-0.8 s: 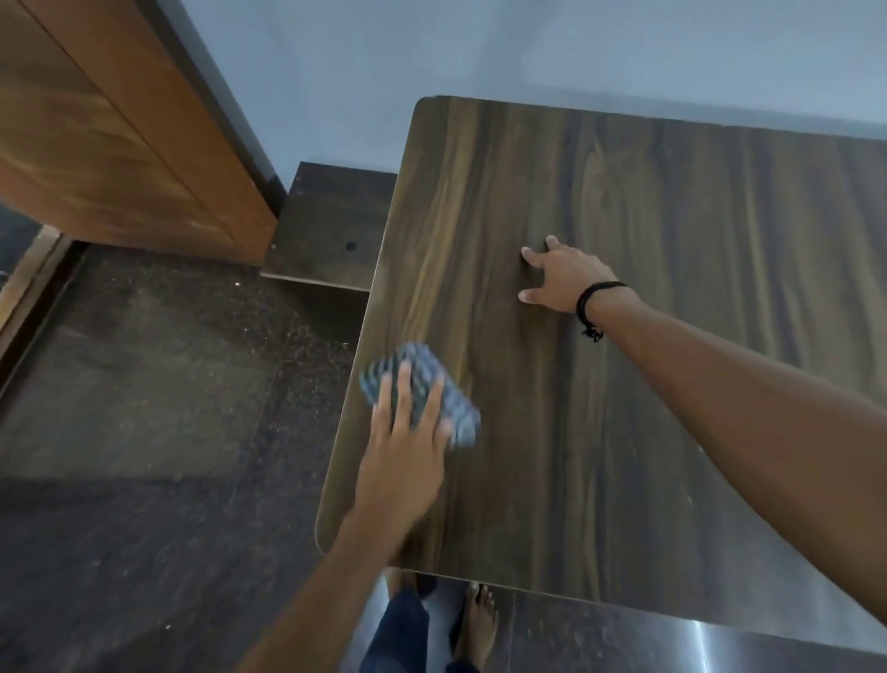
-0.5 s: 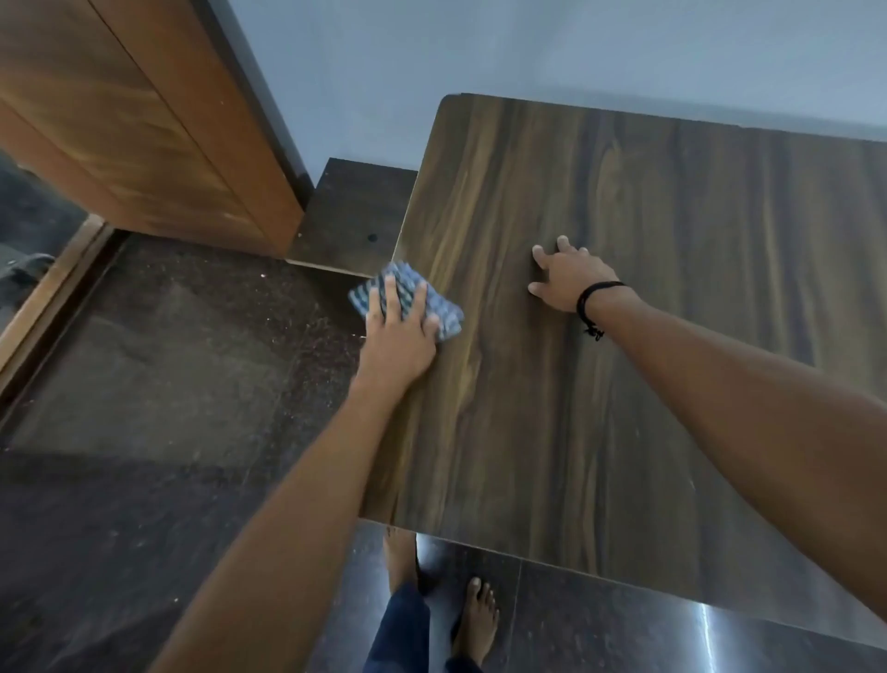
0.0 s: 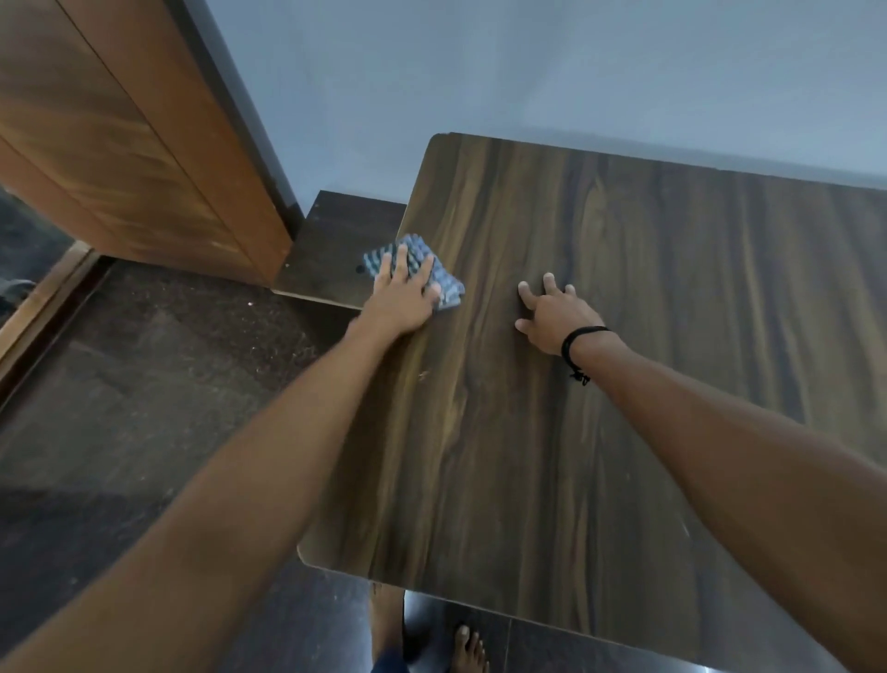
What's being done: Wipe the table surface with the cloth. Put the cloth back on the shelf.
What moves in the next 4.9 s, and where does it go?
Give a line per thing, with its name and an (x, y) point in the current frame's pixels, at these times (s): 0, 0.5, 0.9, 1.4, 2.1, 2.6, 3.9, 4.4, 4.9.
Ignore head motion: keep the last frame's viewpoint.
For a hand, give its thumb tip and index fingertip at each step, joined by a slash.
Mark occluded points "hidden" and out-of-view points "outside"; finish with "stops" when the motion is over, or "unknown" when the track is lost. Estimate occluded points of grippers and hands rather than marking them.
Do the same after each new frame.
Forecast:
blue checkered cloth: (412, 272) (366, 480) (362, 478) (480, 555) (403, 490) (453, 440) (550, 344) outside outside
left hand: (433, 277)/(430, 254) (388, 514)/(383, 466) (384, 513)/(379, 476) (498, 597)/(504, 531) (402, 496)/(385, 440) (456, 434)/(450, 384) (534, 353)/(555, 281) outside/(737, 11) outside
right hand: (521, 319)/(525, 281) (523, 320)/(526, 282) (513, 366)/(519, 312) (513, 370)/(514, 326) (504, 395)/(507, 350) (497, 464)/(504, 397) (555, 333)/(545, 338) outside outside

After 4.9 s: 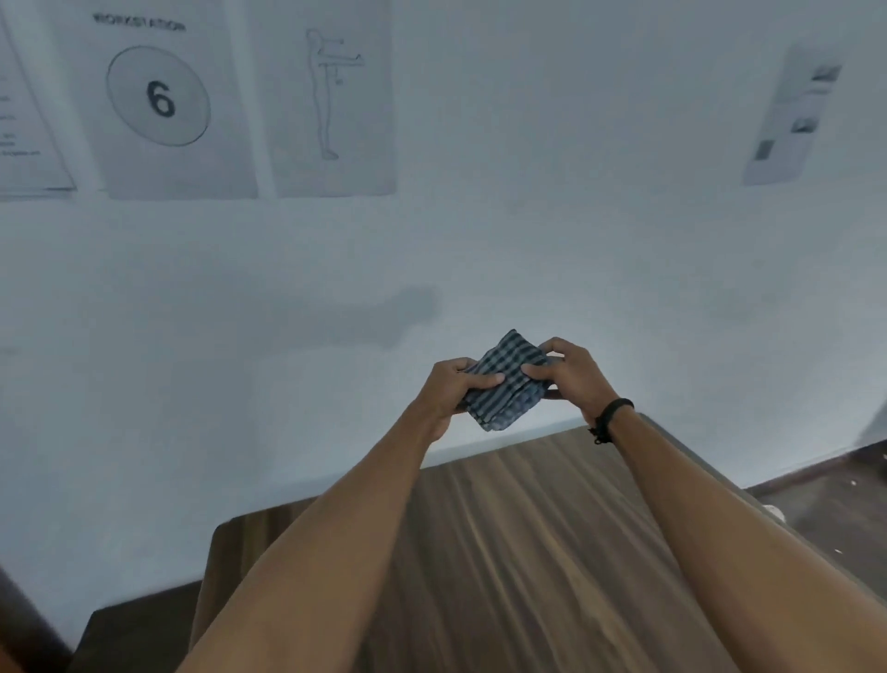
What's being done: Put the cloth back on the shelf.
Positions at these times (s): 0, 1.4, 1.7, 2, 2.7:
blue checkered cloth: (507, 380) outside outside (861, 418) (779, 509)
left hand: (506, 380)/(493, 380) outside outside (853, 418)/(830, 404) (763, 510)/(766, 501)
right hand: (523, 366)/(533, 362) outside outside (882, 416)/outside (789, 506)/(789, 502)

